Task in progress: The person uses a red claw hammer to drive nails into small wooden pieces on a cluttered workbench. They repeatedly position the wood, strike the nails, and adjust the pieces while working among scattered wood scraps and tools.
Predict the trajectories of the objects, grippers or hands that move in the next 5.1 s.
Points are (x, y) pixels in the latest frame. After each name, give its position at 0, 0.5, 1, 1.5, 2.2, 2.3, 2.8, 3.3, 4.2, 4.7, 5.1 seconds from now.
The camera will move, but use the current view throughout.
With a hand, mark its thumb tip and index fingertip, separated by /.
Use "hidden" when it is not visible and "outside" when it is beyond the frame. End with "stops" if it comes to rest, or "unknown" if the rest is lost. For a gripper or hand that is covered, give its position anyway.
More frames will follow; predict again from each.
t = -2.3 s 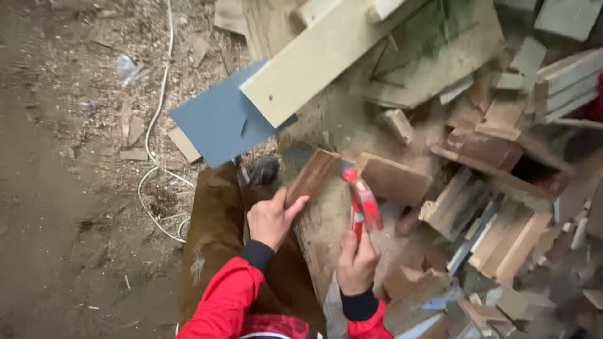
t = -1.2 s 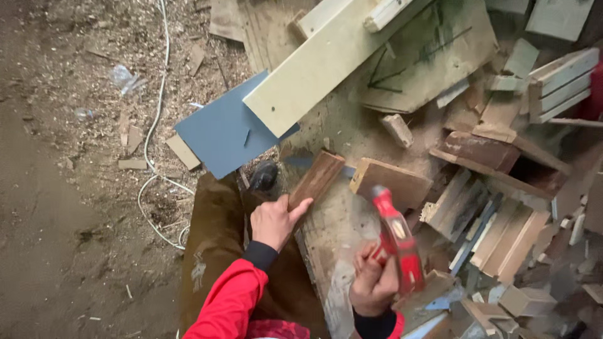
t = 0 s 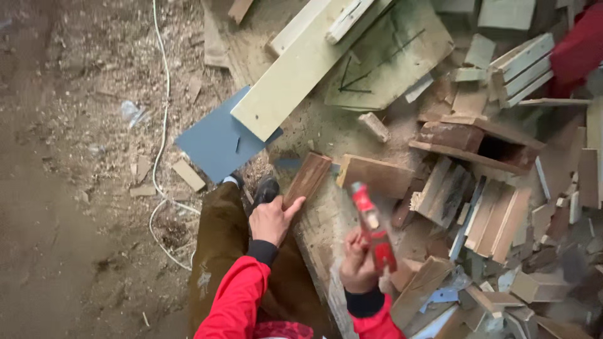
red claw hammer: (369, 235) (348, 220) (390, 244) (407, 236) (372, 264) (374, 263) (368, 254) (358, 244) (398, 268) (409, 252) (421, 251)
narrow dark brown wooden slat with nails: (301, 188) (294, 191) (282, 239) (312, 238) (323, 217) (327, 215) (324, 202) (316, 198) stops
left hand: (300, 200)/(279, 211) (293, 202)/(275, 209) (279, 228)/(276, 266) (295, 270)/(251, 246) (297, 235)/(310, 194) (302, 226)/(318, 196) (309, 211)/(325, 188) (298, 200)/(326, 180) (300, 193)/(322, 190) (295, 207)/(322, 193) (297, 204)/(317, 189)
right hand: (346, 224)/(349, 208) (347, 241)/(351, 228) (365, 261)/(371, 246) (364, 239)/(370, 219) (354, 282)/(368, 272) (357, 284)/(371, 273) (360, 269)/(373, 258) (344, 253)/(357, 248) (395, 271)/(397, 268) (403, 240)/(399, 246) (431, 248)/(436, 257)

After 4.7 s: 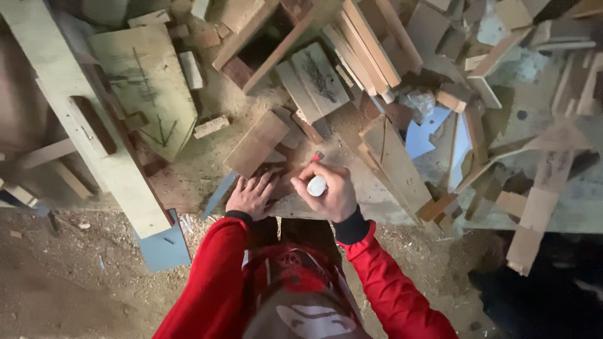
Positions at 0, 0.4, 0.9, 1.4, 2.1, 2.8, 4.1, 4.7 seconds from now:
red claw hammer: (317, 173) (328, 157) (340, 150) (337, 142) (361, 152) (369, 142) (365, 162) (368, 158)
narrow dark brown wooden slat with nails: (281, 186) (279, 184) (277, 183) (278, 183) (281, 184) (277, 169) (278, 159) (272, 164)
left hand: (272, 205)/(274, 176) (273, 201)/(271, 177) (273, 201)/(270, 171) (273, 202)/(271, 169) (278, 197)/(270, 167) (262, 171)/(268, 149) (284, 148)/(285, 137) (275, 151)/(271, 147)
right hand: (297, 177)/(304, 180) (335, 142)/(343, 144) (362, 131)/(372, 125) (364, 111)/(373, 104) (412, 119)/(404, 131) (422, 116)/(425, 118) (412, 154)/(410, 155) (414, 148)/(412, 152)

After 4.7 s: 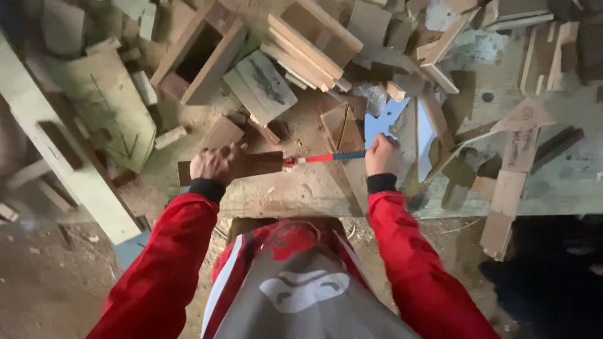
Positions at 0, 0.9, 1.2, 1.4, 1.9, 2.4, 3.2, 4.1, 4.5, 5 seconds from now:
red claw hammer: (333, 157) (303, 200) (293, 212) (284, 216) (286, 210) (286, 201) (260, 207) (245, 218) (226, 226) (258, 247)
narrow dark brown wooden slat with nails: (233, 167) (252, 213) (252, 213) (251, 211) (251, 199) (238, 194) (237, 209) (202, 214) (183, 229) (155, 254)
left hand: (234, 154)/(232, 150) (246, 213)/(235, 204) (259, 223)/(236, 209) (258, 220)/(240, 210) (254, 206)/(243, 198) (243, 202)/(231, 197) (247, 219)/(247, 209) (224, 233)/(223, 227) (207, 243)/(199, 221) (179, 238)/(138, 241)
right hand: (377, 144)/(377, 148) (312, 228)/(324, 226) (293, 239)/(299, 237) (281, 241)/(285, 236) (280, 233)/(285, 231) (292, 237)/(293, 231) (254, 250)/(253, 237) (243, 270)/(252, 266) (235, 275)/(240, 268) (275, 312)/(272, 293)

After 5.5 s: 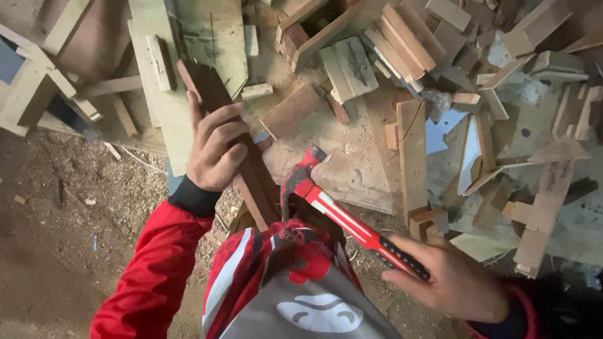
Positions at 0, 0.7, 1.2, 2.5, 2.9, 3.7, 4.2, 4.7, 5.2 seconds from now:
red claw hammer: (349, 224) (333, 222) (345, 196) (319, 207) (335, 205) (353, 201) (373, 204) (358, 172) (347, 176)
narrow dark brown wooden slat with nails: (232, 146) (284, 151) (271, 132) (245, 126) (283, 140) (308, 155) (324, 159) (304, 164) (310, 152)
left hand: (248, 148)/(238, 149) (275, 159)/(280, 141) (276, 139)/(254, 109) (235, 120)/(235, 100) (271, 134)/(275, 116) (298, 145)/(308, 141) (311, 150)/(314, 145) (297, 158)/(302, 163) (304, 141)/(296, 151)
right hand: (387, 278)/(381, 233) (369, 261)/(354, 216) (361, 241)/(361, 201) (362, 265)/(342, 223) (387, 281)/(368, 224) (360, 230)/(368, 239) (395, 208)/(407, 223) (392, 138)/(393, 157) (357, 172)/(357, 189)

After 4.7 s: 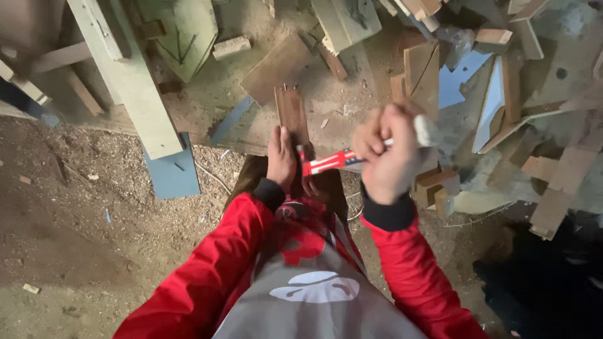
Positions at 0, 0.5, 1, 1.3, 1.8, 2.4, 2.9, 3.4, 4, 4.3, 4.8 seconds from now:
red claw hammer: (351, 156) (339, 158) (328, 152) (338, 164) (335, 154) (347, 151) (354, 147) (361, 152) (341, 155) (344, 161) (359, 143)
narrow dark brown wooden slat with nails: (295, 137) (302, 120) (313, 94) (325, 109) (328, 100) (327, 110) (337, 101) (339, 115) (328, 111) (321, 106) (328, 114)
left hand: (285, 130)/(293, 135) (295, 108)/(287, 118) (285, 113)/(284, 119) (296, 136)/(301, 136) (322, 136)/(349, 110) (365, 162)/(372, 145) (382, 142)/(385, 125) (384, 150)/(384, 143) (283, 155)/(277, 149) (298, 145)/(282, 143) (331, 73)/(328, 58)
right hand: (392, 112)/(394, 136) (350, 153)/(351, 171) (329, 152)/(337, 169) (341, 166)/(342, 181) (322, 148)/(325, 149) (335, 138)/(331, 132) (332, 137)/(330, 136) (336, 130)/(336, 134) (337, 149)/(338, 158) (352, 169)/(357, 179) (362, 144)/(367, 156)

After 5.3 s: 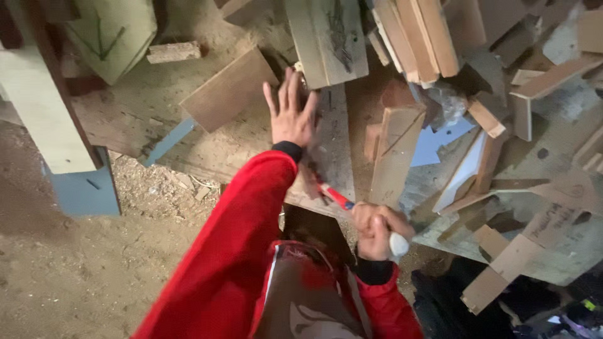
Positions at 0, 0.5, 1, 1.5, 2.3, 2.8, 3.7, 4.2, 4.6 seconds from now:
red claw hammer: (351, 207) (338, 215) (347, 220) (350, 232) (340, 229) (354, 248) (298, 223) (325, 199) (327, 224)
narrow dark brown wooden slat with nails: (303, 155) (305, 158) (312, 158) (309, 161) (309, 157) (298, 158) (248, 175) (265, 167) (241, 161)
left hand: (312, 120)/(312, 98) (304, 123)/(317, 104) (312, 115)/(317, 102) (313, 111)/(315, 99) (309, 113)/(311, 95) (310, 146)/(312, 129) (222, 198)/(211, 171) (215, 191)/(206, 173) (204, 171)/(192, 145)
right hand: (372, 214)/(374, 233) (327, 253)/(341, 253) (334, 241)/(340, 243) (325, 251)/(346, 261) (307, 270)/(321, 260) (345, 270)/(351, 275) (308, 207)/(313, 226) (334, 169)/(333, 178) (353, 232)/(353, 224)

